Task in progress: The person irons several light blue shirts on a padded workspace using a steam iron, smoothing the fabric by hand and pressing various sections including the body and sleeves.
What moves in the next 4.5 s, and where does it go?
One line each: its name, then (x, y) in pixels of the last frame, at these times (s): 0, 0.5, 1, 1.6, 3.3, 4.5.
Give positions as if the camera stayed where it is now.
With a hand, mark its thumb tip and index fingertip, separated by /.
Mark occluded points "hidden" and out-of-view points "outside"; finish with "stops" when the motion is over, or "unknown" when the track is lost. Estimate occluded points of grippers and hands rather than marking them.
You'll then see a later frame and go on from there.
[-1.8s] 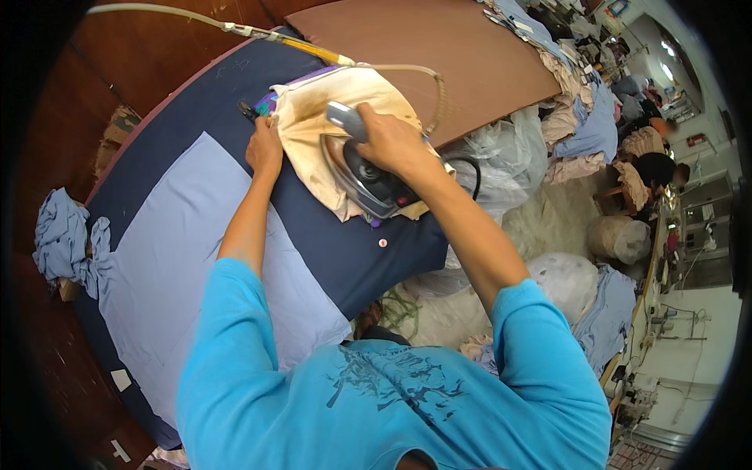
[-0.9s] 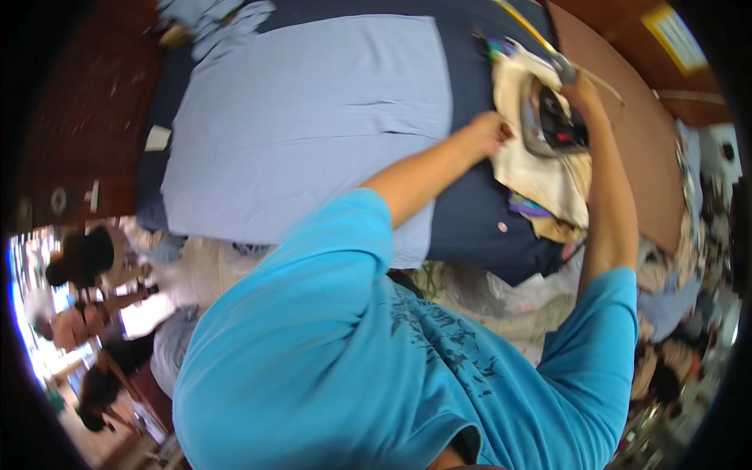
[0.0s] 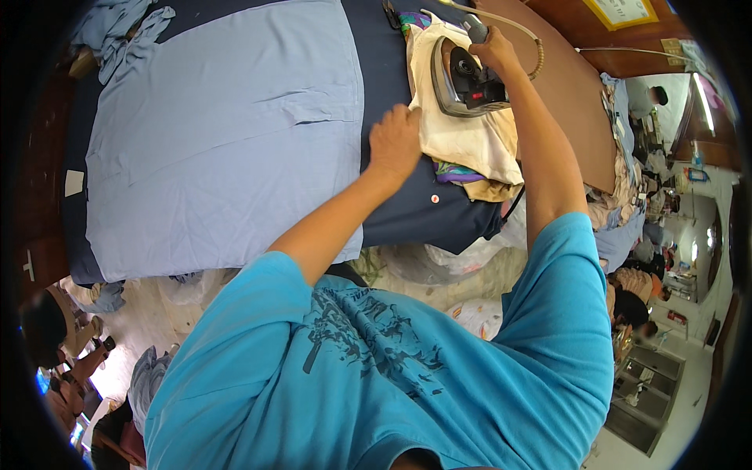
left hand: (413, 131)/(415, 112) (459, 123)/(447, 121) (405, 69)/(389, 73) (415, 41)/(410, 42) (118, 66)/(111, 55) (132, 155)/(127, 142)
right hand: (471, 47)/(486, 31) (477, 46)/(491, 29) (463, 49)/(476, 34) (478, 53)/(490, 34) (348, 10)/outside (360, 76)/(369, 73)

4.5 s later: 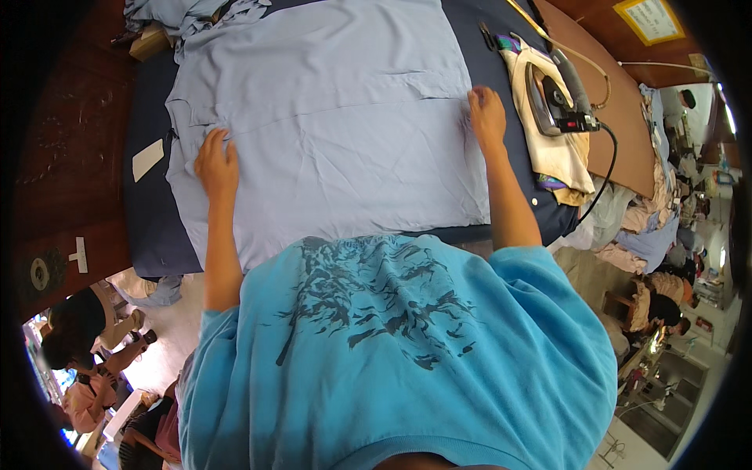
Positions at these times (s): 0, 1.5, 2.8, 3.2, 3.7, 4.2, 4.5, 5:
steam iron: (558, 100) (558, 100) (556, 100) (455, 92) (449, 87) (412, 82) (404, 80) (401, 81)
left hand: (230, 142)/(224, 129) (361, 75)/(369, 72) unknown
right hand: (472, 93)/(476, 91) (442, 96)/(438, 75) (555, 82)/(564, 76) (447, 81)/(463, 66) (450, 82)/(463, 69) (404, 74)/(421, 63) (399, 68)/(416, 60) (394, 71)/(414, 63)

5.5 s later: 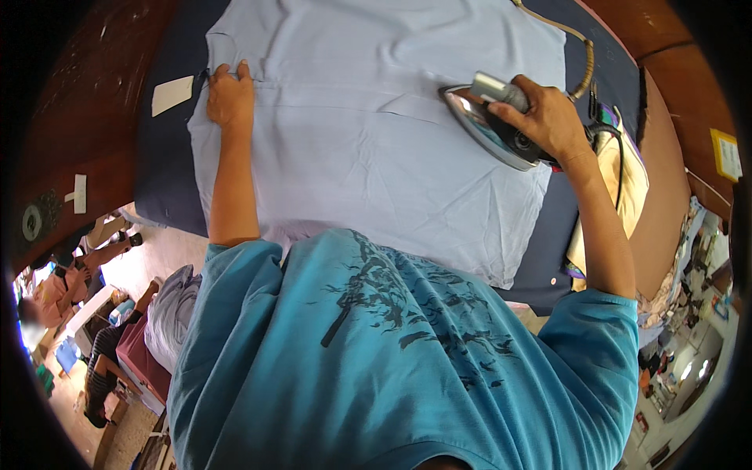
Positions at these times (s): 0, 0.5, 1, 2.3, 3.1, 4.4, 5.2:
steam iron: (499, 123) (489, 125) (414, 102) (318, 70) (468, 122) (400, 94) (549, 168)
light blue shirt: (370, 108) (374, 113) (357, 112) (356, 123) (373, 114) (377, 127) (396, 120)
left hand: (242, 65)/(225, 67) (223, 70)/(216, 79) (219, 70)/(216, 78) (229, 74)/(224, 84) (226, 70)/(220, 81) stops
right hand: (493, 109)/(514, 96) (480, 106)/(505, 89) (387, 83)/(419, 60) (273, 58)/(310, 37) (459, 110)/(486, 97) (382, 76)/(384, 54) (565, 149)/(576, 129)

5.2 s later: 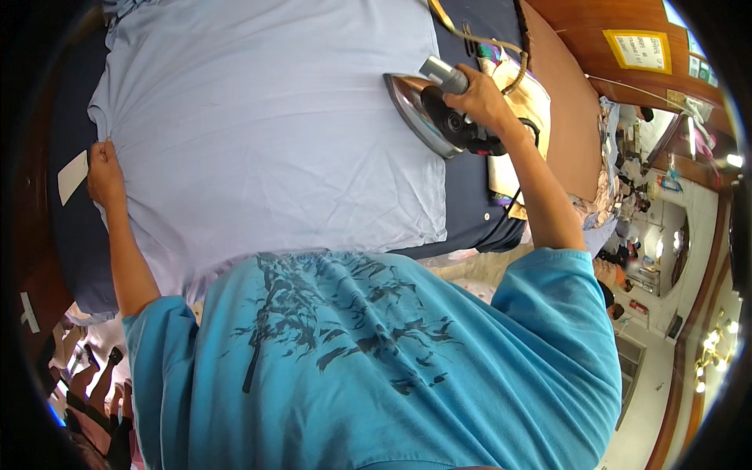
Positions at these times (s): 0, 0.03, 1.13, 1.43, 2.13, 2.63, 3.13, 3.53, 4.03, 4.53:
steam iron: (438, 113) (439, 108) (454, 168) (455, 165) (438, 116) (396, 54) (411, 29) (438, 17) (426, 93) (431, 104)
light blue shirt: (276, 123) (275, 122) (266, 120) (271, 115) (270, 109) (278, 92) (292, 98) (295, 103) (279, 116) (279, 116)
left hand: (107, 139)/(106, 151) (107, 138)/(106, 150) (107, 136)/(104, 146) (108, 136)/(106, 148) (107, 139)/(102, 147) outside outside outside (319, 79)/(333, 54) (354, 71)/(357, 56)
right hand: (448, 89)/(454, 68) (447, 85)/(454, 65) (464, 140)/(475, 136) (465, 142)/(475, 134) (449, 90)/(459, 76) (385, 26)/(404, 15) (403, 1)/outside outside (427, 76)/(439, 62) (437, 109)/(441, 90)

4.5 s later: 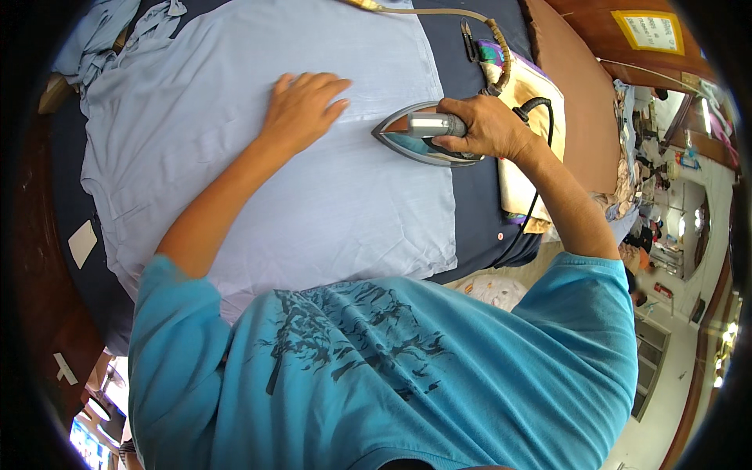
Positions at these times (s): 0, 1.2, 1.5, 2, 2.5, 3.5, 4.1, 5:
steam iron: (431, 133) (460, 118) (443, 109) (446, 96) (411, 163) (433, 211) (456, 231) (455, 240)
left hand: (343, 102)/(345, 83) (351, 81)/(354, 74) (313, 117)/(319, 89) (312, 115)/(316, 85) (303, 106)/(317, 76) (410, 290)/(427, 274) (389, 278)/(393, 275) (399, 282)/(407, 277)
right hand: (437, 140)/(441, 114) (456, 96)/(465, 78) (440, 91)/(448, 72) (438, 64)/(448, 47) (398, 143)/(406, 115) (420, 161)/(437, 142) (458, 194)/(472, 179) (446, 201)/(465, 182)

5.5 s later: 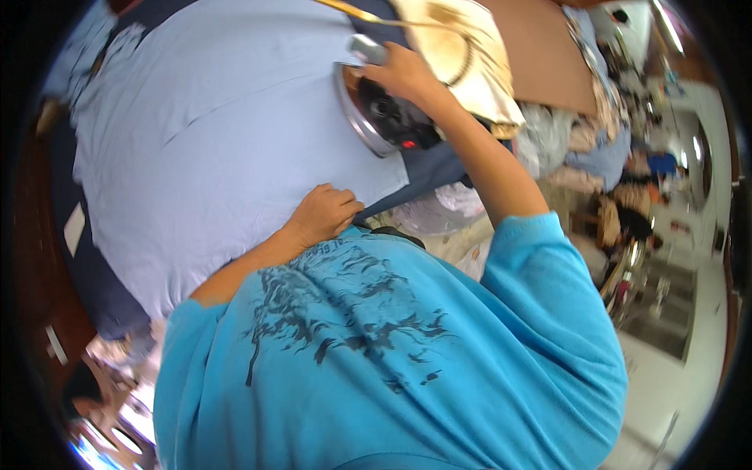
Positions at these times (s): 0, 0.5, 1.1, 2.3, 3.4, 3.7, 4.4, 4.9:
steam iron: (381, 106) (433, 65) (451, 23) stops
light blue shirt: (229, 123) (229, 123) (229, 123) (212, 138) (191, 150) (191, 150) (205, 133) (239, 126)
left hand: (351, 217)/(359, 209) (351, 202)/(356, 188) (365, 193)/(369, 158) (405, 180)/(406, 176) (128, 208)/(115, 200) (108, 248)/(95, 254) (86, 161)/(73, 162) (78, 108)/(71, 113)
right hand: (360, 74)/(380, 63) (418, 40)/(425, 28) (376, 47)/(380, 45) (352, 31)/(360, 27) (328, 17)/outside (326, 29)/(326, 7) outside outside

